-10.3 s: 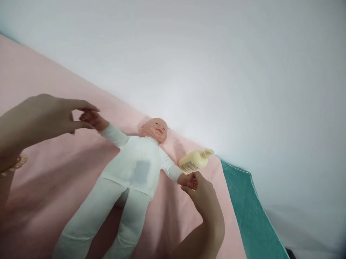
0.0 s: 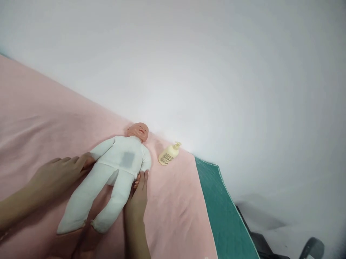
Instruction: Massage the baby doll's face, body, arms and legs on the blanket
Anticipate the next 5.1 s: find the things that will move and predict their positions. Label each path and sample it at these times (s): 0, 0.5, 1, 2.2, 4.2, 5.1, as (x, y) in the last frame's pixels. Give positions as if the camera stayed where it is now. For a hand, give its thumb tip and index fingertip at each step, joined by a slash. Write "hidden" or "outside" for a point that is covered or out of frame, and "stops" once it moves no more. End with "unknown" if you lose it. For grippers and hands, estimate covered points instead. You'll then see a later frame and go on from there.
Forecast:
right hand: (136, 183)/(142, 171) (152, 159)/(155, 152) (156, 138)/(152, 139) (140, 178)/(147, 167) (154, 148)/(158, 145) (157, 164)/(158, 159)

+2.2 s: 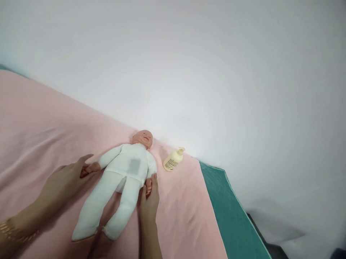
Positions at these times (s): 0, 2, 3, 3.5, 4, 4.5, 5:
left hand: (96, 166)/(92, 153) (127, 141)/(123, 132) (110, 152)/(99, 136) (126, 129)/(125, 128) (125, 130)/(124, 128) (105, 148)/(102, 144) (85, 157)/(81, 147)
right hand: (146, 185)/(153, 173) (158, 154)/(162, 150) (162, 169)/(163, 164) (163, 147)/(158, 148) (162, 147)/(159, 147) (162, 167)/(167, 161) (159, 185)/(158, 182)

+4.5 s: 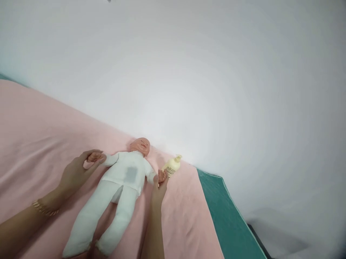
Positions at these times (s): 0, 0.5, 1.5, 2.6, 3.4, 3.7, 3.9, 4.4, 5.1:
left hand: (102, 157)/(99, 153) (81, 166)/(77, 156) (85, 157)/(83, 149) (82, 153)/(83, 150) (84, 156)/(84, 150) (80, 153)/(82, 149) (82, 154)/(82, 148) stops
right hand: (159, 175)/(165, 169) (156, 195)/(155, 191) (163, 186)/(165, 187) (167, 186)/(164, 191) (165, 186)/(165, 190) (168, 187)/(167, 185) (165, 186)/(167, 185) (166, 186)/(165, 190) (163, 186)/(166, 186)

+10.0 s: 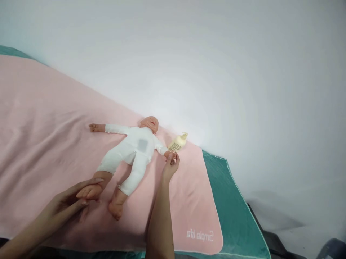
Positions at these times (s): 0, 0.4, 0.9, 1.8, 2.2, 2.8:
right hand: (172, 153)/(175, 152) (146, 147)/(145, 140) (157, 147)/(160, 143) (178, 155)/(174, 156) (176, 152)/(173, 153) (145, 153)/(145, 144)

